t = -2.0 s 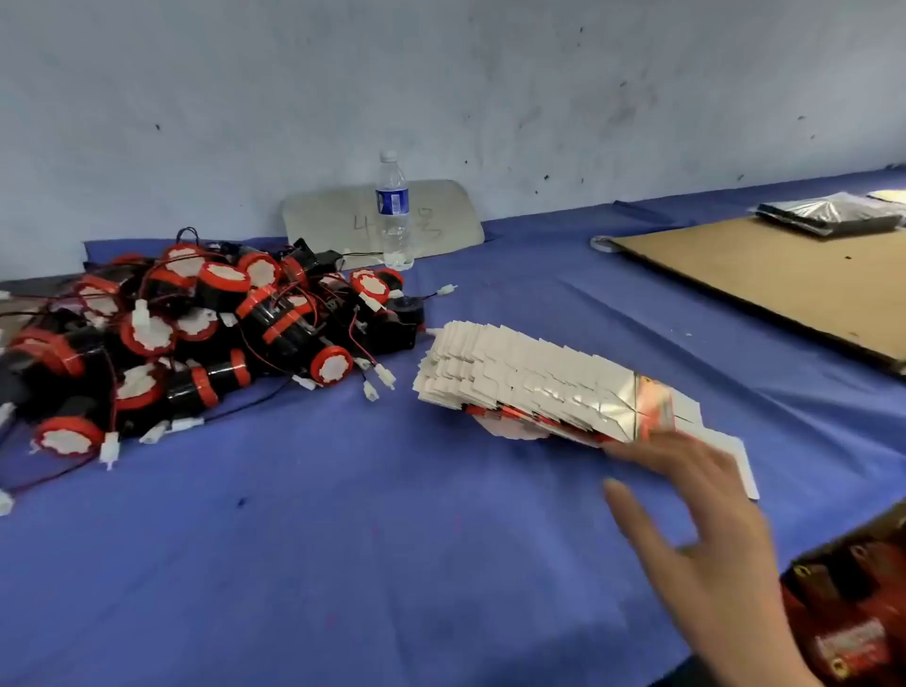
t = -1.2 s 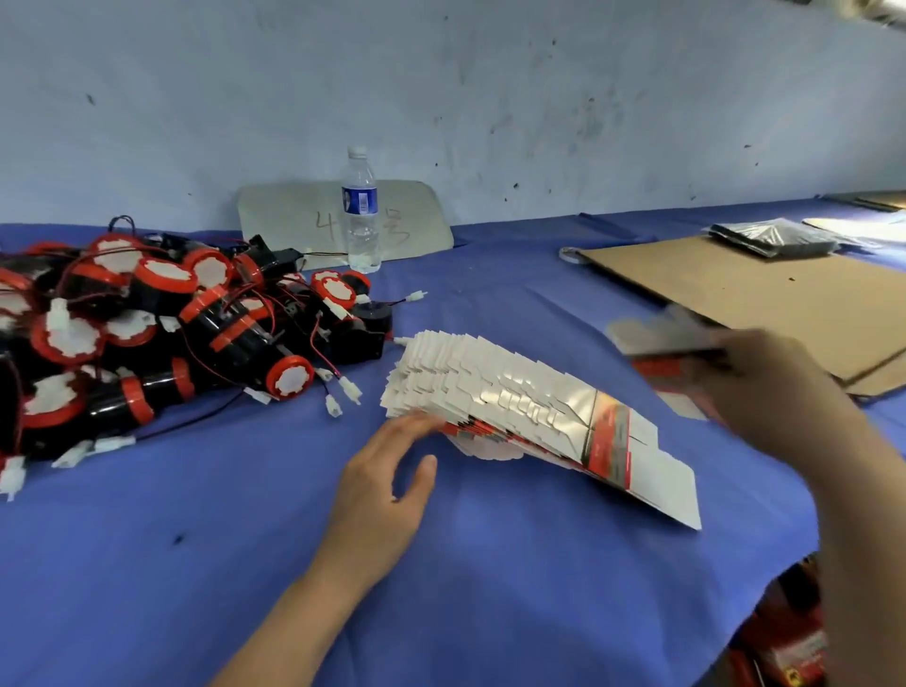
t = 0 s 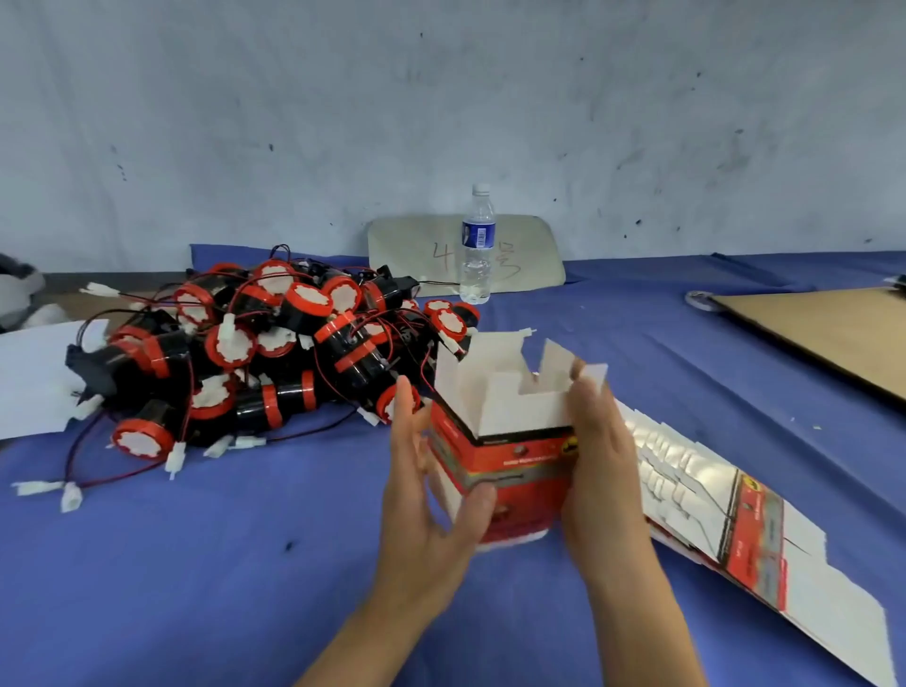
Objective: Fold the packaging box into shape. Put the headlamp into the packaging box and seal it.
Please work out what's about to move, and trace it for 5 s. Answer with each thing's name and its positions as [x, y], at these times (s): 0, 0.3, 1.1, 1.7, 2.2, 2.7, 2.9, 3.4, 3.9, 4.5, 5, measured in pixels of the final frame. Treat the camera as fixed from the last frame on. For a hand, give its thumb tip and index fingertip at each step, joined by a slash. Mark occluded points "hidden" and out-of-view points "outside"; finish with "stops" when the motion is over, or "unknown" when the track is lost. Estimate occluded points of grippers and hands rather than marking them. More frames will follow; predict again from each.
red and white packaging box: [507, 453] [496, 458] [485, 477] [490, 483] [488, 484] [493, 510] [499, 478] [516, 482] [548, 434] [455, 501] [461, 552]
black and red headlamp: [354, 357] [354, 357] [354, 357] [354, 357] [354, 357] [354, 357] [354, 357] [354, 357] [354, 357] [352, 347] [375, 339]
left hand: [503, 463]/[416, 368] [479, 479]/[449, 389] [445, 452]/[448, 417] [478, 457]/[467, 377] [473, 464]/[469, 441] [509, 499]/[466, 396] [561, 540]/[434, 371] [545, 559]/[476, 391] [506, 487]/[476, 394] [386, 351]/[360, 295] [410, 352]/[361, 279]
right hand: [560, 378]/[534, 355] [543, 387]/[516, 365] [497, 451]/[526, 418] [496, 449]/[485, 387] [525, 446]/[484, 439] [496, 497]/[490, 401] [500, 458]/[513, 370] [530, 474]/[501, 394] [563, 447]/[561, 354] [426, 537]/[362, 497] [464, 435]/[468, 328]

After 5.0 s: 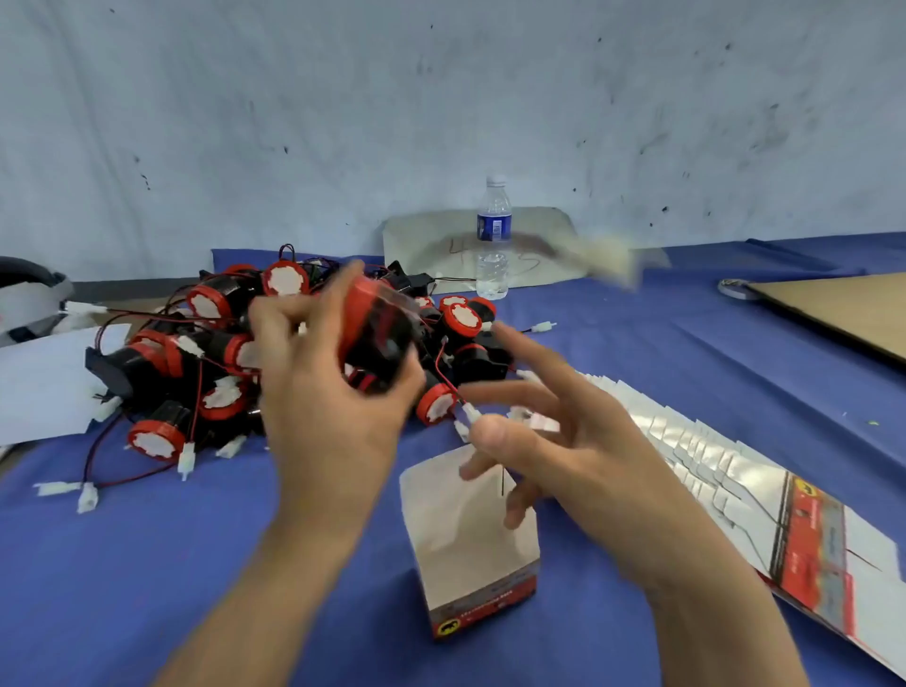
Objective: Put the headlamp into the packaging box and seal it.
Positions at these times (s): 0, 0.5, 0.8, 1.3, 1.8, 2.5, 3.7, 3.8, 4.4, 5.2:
red and white packaging box: [471, 552] [471, 552] [471, 552] [471, 552] [458, 566] [439, 459] [438, 444] [439, 445] [443, 452] [449, 446]
black and red headlamp: [374, 331] [480, 424] [430, 421] [464, 450] [481, 513] [427, 480] [422, 463] [423, 463] [432, 467] [441, 467]
left hand: [411, 344]/[358, 268] [487, 460]/[415, 334] [480, 459]/[428, 378] [509, 479]/[466, 386] [434, 439]/[489, 418] [431, 451]/[435, 448] [468, 505]/[466, 433] [474, 508]/[478, 435] [454, 462]/[470, 461] [476, 497]/[483, 448]
right hand: [463, 432]/[471, 316] [517, 382]/[500, 366] [543, 364]/[547, 373] [457, 473]/[481, 404] [459, 539]/[454, 474] [454, 442]/[454, 458] [506, 397]/[508, 367] [498, 388]/[491, 375] [481, 432]/[474, 439] [482, 452]/[458, 445]

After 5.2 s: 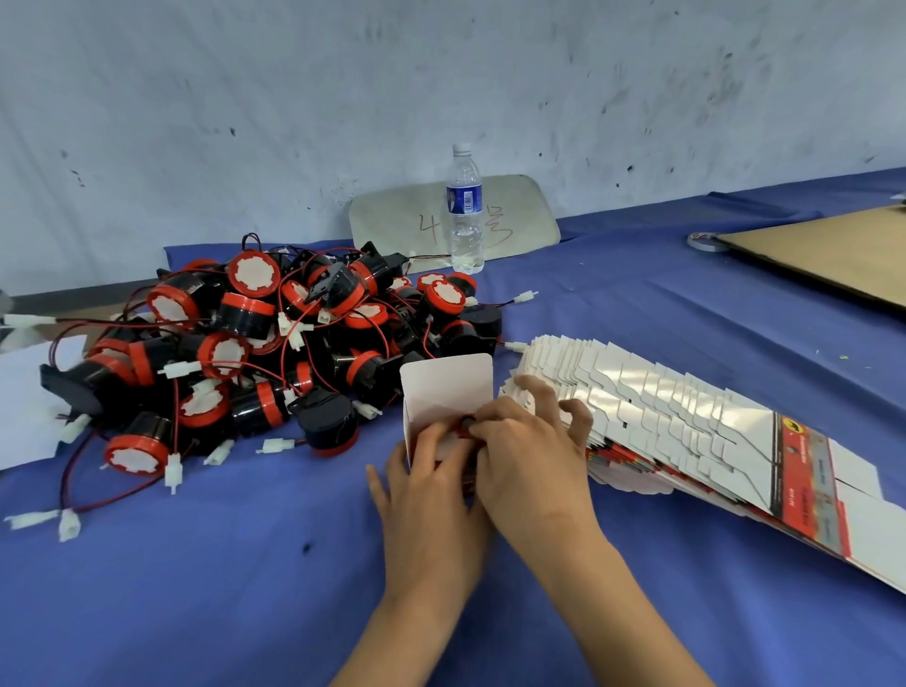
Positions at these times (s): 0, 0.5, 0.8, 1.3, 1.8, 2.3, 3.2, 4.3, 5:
red and white packaging box: [450, 425] [451, 422] [441, 420] [431, 418] [453, 435] [460, 461] [477, 462] [456, 465] [450, 457]
black and red headlamp: [447, 448] [435, 440] [427, 437] [415, 426] [437, 438] [439, 454] hidden hidden hidden
left hand: [483, 473]/[484, 423] [481, 469]/[476, 387] [458, 459]/[463, 384] [422, 469]/[461, 407] [455, 451]/[449, 381] [494, 464]/[366, 354] [463, 453]/[465, 418] [482, 471]/[464, 420] [455, 474]/[453, 408]
right hand: [484, 427]/[458, 424] [481, 452]/[463, 411] [488, 420]/[458, 400] [492, 421]/[469, 361] [473, 414]/[473, 349] [472, 435]/[449, 391] [457, 453]/[431, 388] [448, 434]/[430, 403] [449, 461]/[421, 432]

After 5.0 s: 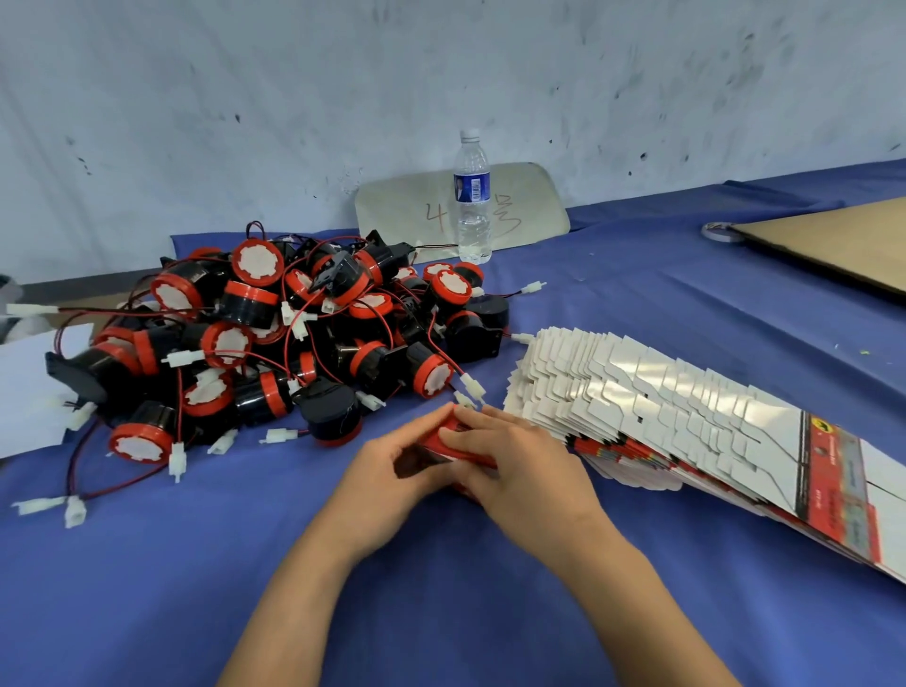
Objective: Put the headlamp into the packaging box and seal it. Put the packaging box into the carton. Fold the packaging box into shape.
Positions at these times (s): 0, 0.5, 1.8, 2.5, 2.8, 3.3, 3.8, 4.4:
red and white packaging box: [453, 450] [444, 437] outside hidden hidden hidden hidden hidden
red and white packaging box: [837, 483] [837, 483] [837, 483] [816, 490] [868, 473] [431, 397] [459, 401] [467, 444]
left hand: [459, 467]/[457, 400] [414, 465]/[439, 420] [431, 422]/[500, 442] [450, 429]/[489, 454] [450, 427]/[491, 454] [412, 423]/[332, 365] [491, 435]/[450, 359] [451, 432]/[416, 372]
right hand: [452, 454]/[425, 424] [453, 497]/[426, 407] outside [762, 519]/[783, 454] outside/[861, 413] [465, 379]/[486, 337] [457, 402]/[459, 331] [523, 347]/[472, 336]

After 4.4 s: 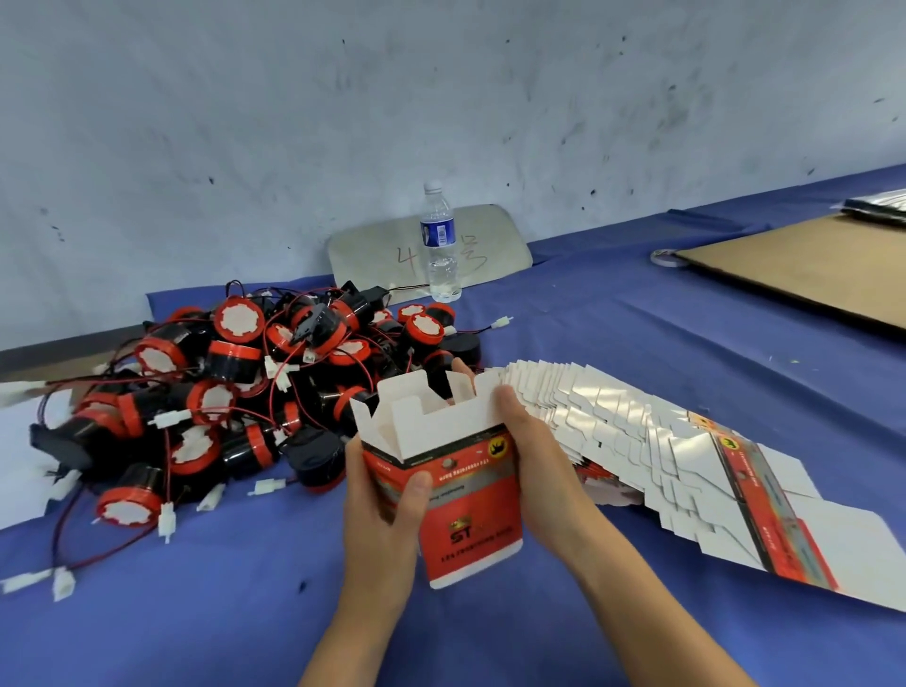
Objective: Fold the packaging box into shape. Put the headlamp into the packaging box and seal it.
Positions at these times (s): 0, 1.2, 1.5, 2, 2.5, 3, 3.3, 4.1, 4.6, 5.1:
red and white packaging box: [446, 479] [430, 478] [428, 478] [444, 466] [448, 474] [460, 461] [469, 452] [449, 432] [411, 496] [414, 478]
black and red headlamp: [317, 458] [317, 458] [317, 458] [317, 458] [317, 458] [317, 458] [317, 458] [317, 458] [335, 466] [294, 418]
left hand: [430, 469]/[396, 415] [401, 467]/[399, 404] [406, 469]/[396, 418] [417, 446]/[402, 384] [446, 461]/[433, 469] [456, 478]/[401, 410] [511, 503]/[406, 386] [433, 477]/[377, 399] [351, 475]/[310, 440] [267, 410]/[279, 396]
right hand: [488, 387]/[444, 380] [467, 435]/[457, 403] [452, 440]/[440, 432] [463, 435]/[427, 381] [447, 439]/[444, 455] [445, 453]/[437, 396] [461, 442]/[455, 371] [451, 437]/[455, 362] [369, 545]/[337, 459] [394, 507]/[358, 455]

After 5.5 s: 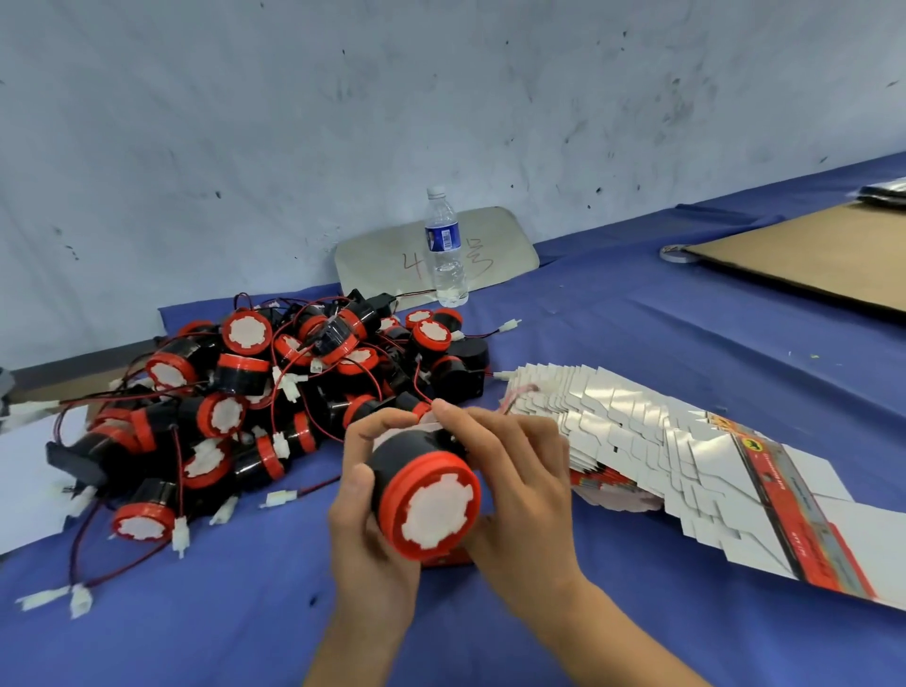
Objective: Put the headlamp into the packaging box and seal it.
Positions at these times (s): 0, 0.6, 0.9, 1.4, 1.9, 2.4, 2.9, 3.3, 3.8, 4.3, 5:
red and white packaging box: [446, 552] [446, 552] [446, 552] [416, 463] [420, 475] [422, 479] [413, 477] [419, 480] [412, 473] [419, 473] [423, 463]
black and red headlamp: [423, 493] [381, 478] [394, 474] [415, 484] [406, 495] [395, 501] [389, 497] [394, 500] [409, 497] [416, 492] [435, 493]
left hand: [380, 469]/[418, 424] [370, 480]/[376, 408] [354, 429]/[335, 380] [417, 470]/[402, 424] [413, 486]/[385, 434] [409, 485]/[380, 428] [403, 491]/[372, 425] [411, 490]/[385, 431] [413, 493]/[393, 428] [400, 461]/[356, 424] [418, 499]/[444, 486]
right hand: [433, 458]/[443, 395] [379, 512]/[418, 405] [386, 512]/[407, 422] [424, 501]/[418, 489] [496, 476]/[464, 455] [511, 414]/[482, 378] [460, 432]/[454, 391] [460, 435]/[446, 403] [454, 499]/[449, 479] [434, 458]/[431, 457] [436, 476]/[425, 451]

